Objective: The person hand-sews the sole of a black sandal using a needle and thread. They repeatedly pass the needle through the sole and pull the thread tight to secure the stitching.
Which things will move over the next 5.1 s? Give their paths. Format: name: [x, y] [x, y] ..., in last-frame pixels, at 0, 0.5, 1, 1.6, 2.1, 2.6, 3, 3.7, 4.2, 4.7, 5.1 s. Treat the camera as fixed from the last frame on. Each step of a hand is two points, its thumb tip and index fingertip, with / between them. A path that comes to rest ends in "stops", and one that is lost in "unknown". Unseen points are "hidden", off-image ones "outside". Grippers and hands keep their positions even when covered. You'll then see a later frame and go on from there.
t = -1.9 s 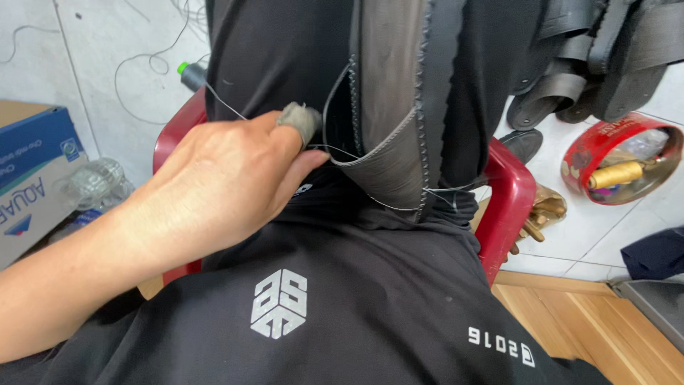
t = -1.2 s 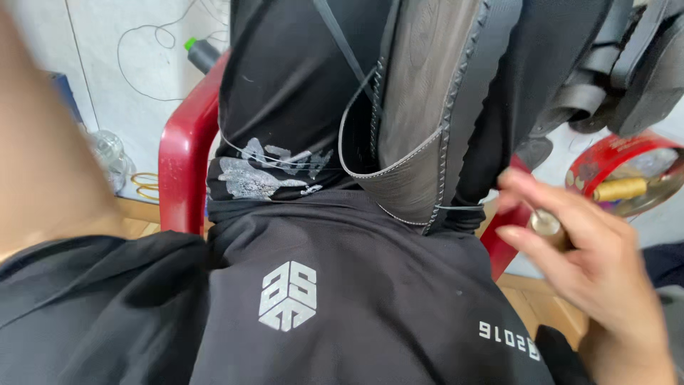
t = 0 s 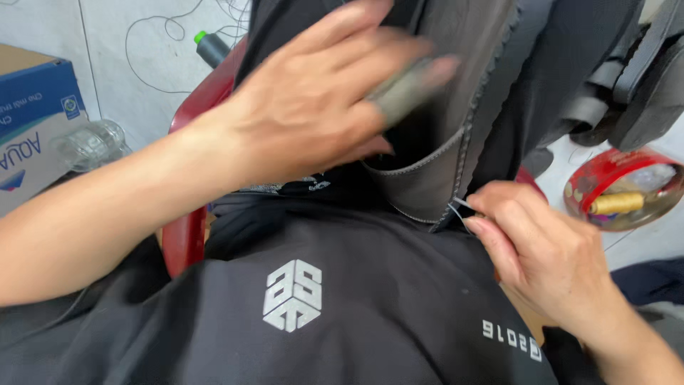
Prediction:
black sandal with stitched edge: [454, 118] [449, 106] [437, 104] [441, 88] [441, 88] [441, 88] [441, 88] [460, 74] [458, 129] [452, 111] [446, 108]
wooden-handled sewing awl: [478, 212] [486, 213] [505, 201] [522, 190] [525, 191] [529, 192] [533, 192] [520, 216] [469, 204] [478, 212] [488, 212]
grey sewing thread: [455, 213] [250, 89] [452, 199] [348, 63] [487, 201] [467, 192] [421, 65] [356, 50] [333, 12] [251, 66] [242, 68]
left hand: [375, 149]/[448, 67] [387, 158]/[381, 158] [380, 155]/[369, 161] [506, 201]/[490, 209] [397, 295]/[406, 287] [323, 161]/[277, 160] [382, 98]/[352, 136] [432, 186]/[478, 140] [423, 205]/[445, 114] [410, 150]/[401, 146] [401, 160]/[402, 177]
right hand: [475, 222]/[475, 211] [466, 218]/[479, 198] [534, 213]/[508, 194] [495, 210]/[509, 210] [488, 235]/[478, 232] [658, 201]/[662, 172] [475, 206]/[473, 205] [500, 227]/[466, 192] [466, 218]/[472, 196] [469, 214]/[475, 200] [469, 213]/[464, 188]

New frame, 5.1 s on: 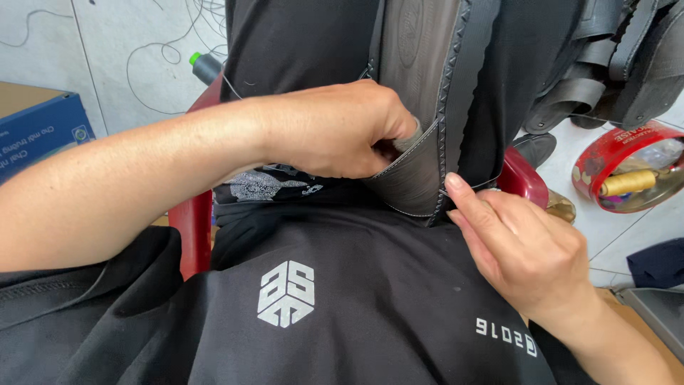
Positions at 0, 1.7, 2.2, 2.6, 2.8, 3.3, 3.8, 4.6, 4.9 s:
black sandal with stitched edge: [427, 109] [428, 105] [428, 105] [428, 105] [429, 153] [419, 162] [425, 103] [423, 108] [424, 101]
wooden-handled sewing awl: [481, 205] hidden [531, 204] [500, 192] [507, 198] [464, 192] [466, 190] [551, 181] [577, 179]
grey sewing thread: [233, 91] [468, 191] [421, 61] [376, 108] [459, 196] [459, 196] [226, 82] [469, 185] [478, 185]
left hand: [389, 162]/[392, 178] [333, 159]/[287, 161] [356, 173]/[338, 119] [401, 147]/[469, 39] [408, 128]/[423, 104] [412, 105]/[450, 75] [377, 163]/[382, 162] [357, 144]/[350, 166] [453, 183]/[441, 177]

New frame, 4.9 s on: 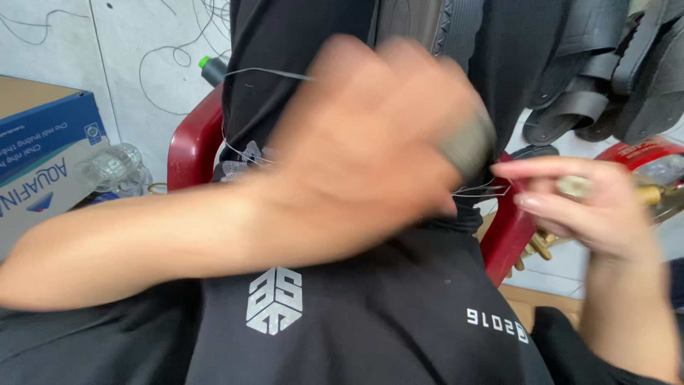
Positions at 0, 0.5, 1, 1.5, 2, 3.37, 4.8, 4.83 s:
wooden-handled sewing awl: [573, 188] [503, 217] [508, 203] [514, 188] [528, 180] [460, 192] hidden hidden
grey sewing thread: [476, 191] [335, 86] [460, 188] [457, 202] [424, 62] [228, 79] [481, 197] [483, 198]
left hand: [444, 186]/[432, 179] [430, 291]/[438, 290] [384, 138]/[337, 138] [354, 198]/[306, 206] unknown
right hand: [528, 213]/[510, 180] [476, 227]/[464, 206] [496, 216]/[498, 199] [472, 207]/[461, 189] [475, 207]/[470, 203] [462, 203]/[464, 191] [659, 263]/[653, 267] [646, 266]/[641, 248]

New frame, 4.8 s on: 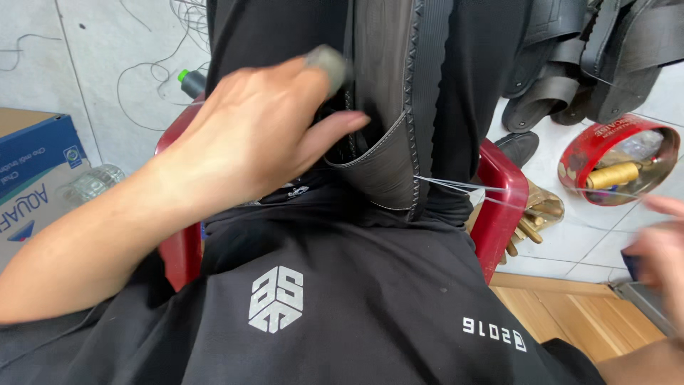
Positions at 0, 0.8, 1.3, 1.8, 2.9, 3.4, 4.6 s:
black sandal with stitched edge: [395, 107] [395, 107] [395, 107] [395, 107] [395, 107] [392, 145] [397, 92]
wooden-handled sewing awl: hidden [621, 194] [533, 205] hidden [483, 179] [450, 182] hidden
grey sewing thread: [470, 186] [323, 107] [311, 98] [449, 173] [375, 80] [436, 183] [431, 182]
left hand: [360, 126]/[327, 103] [125, 203]/[133, 183] [448, 236]/[432, 229] [339, 167]/[332, 159] unknown
right hand: [632, 237]/[625, 221] [573, 206]/[566, 173] [482, 214]/[489, 210] [570, 208]/[567, 180] [485, 197]/[453, 174] [475, 196]/[447, 172] [518, 205]/[468, 157]

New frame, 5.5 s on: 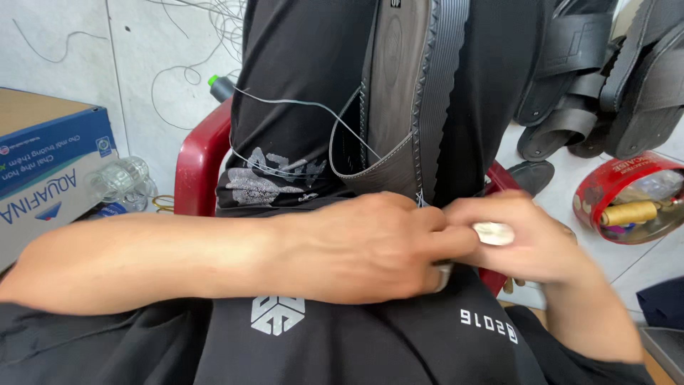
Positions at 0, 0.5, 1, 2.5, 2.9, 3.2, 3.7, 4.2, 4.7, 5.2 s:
black sandal with stitched edge: [404, 107] [404, 107] [404, 107] [416, 114] [416, 118] [411, 105] [411, 105] [411, 105] [411, 105] [409, 147]
wooden-handled sewing awl: [493, 233] [500, 213] [508, 189] [466, 209] [463, 209] [476, 210] [495, 211] [513, 212] [498, 201] [481, 190]
grey sewing thread: [331, 112] [430, 193] [416, 73] [238, 113] [430, 193] [329, 60] [433, 179] [446, 179] [361, 70] [430, 185]
left hand: [423, 269]/[410, 272] [318, 171]/[285, 177] unknown
right hand: [486, 249]/[466, 220] [616, 223]/[604, 179] [457, 204]/[458, 201] [454, 215]/[459, 194] [460, 217]/[443, 187] [532, 251]/[506, 215] [604, 265]/[608, 257] [483, 253]/[482, 195] [582, 212]/[585, 182] [484, 204]/[451, 183]

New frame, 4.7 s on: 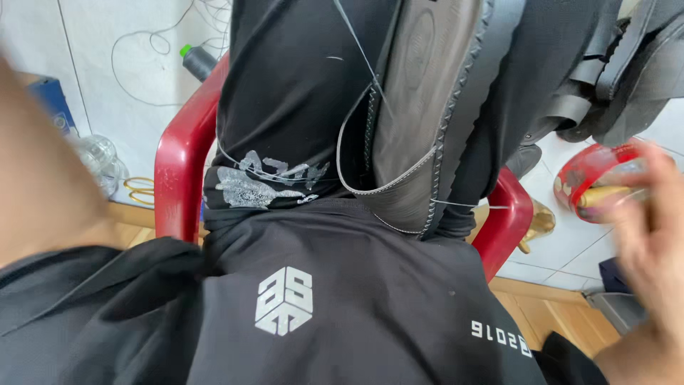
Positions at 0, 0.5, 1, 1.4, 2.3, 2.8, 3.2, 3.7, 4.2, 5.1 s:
black sandal with stitched edge: [425, 118] [419, 154] [414, 168] [418, 124] stops
wooden-handled sewing awl: [503, 208] [488, 198] [451, 192] [477, 201] [485, 215] [488, 223] [501, 209] [520, 188] [476, 199] [457, 196]
grey sewing thread: [369, 66] [439, 196] [318, 21] [240, 90] [309, 125] [314, 119] [373, 160] [404, 67] [405, 140] [255, 63]
left hand: [377, 151]/[421, 70] [411, 155]/[433, 67] [423, 148]/[444, 75] [360, 199]/[352, 190] [470, 197]/[445, 227] [438, 305]/[427, 304] [343, 163]/[325, 147] [373, 173]/[378, 172] [384, 105]/[347, 102] [361, 217]/[350, 200]
right hand: [582, 218]/[587, 187] [489, 212]/[458, 190] [460, 210]/[457, 192] [463, 209]/[470, 186] [562, 219]/[530, 176] [448, 246]/[426, 219] unknown

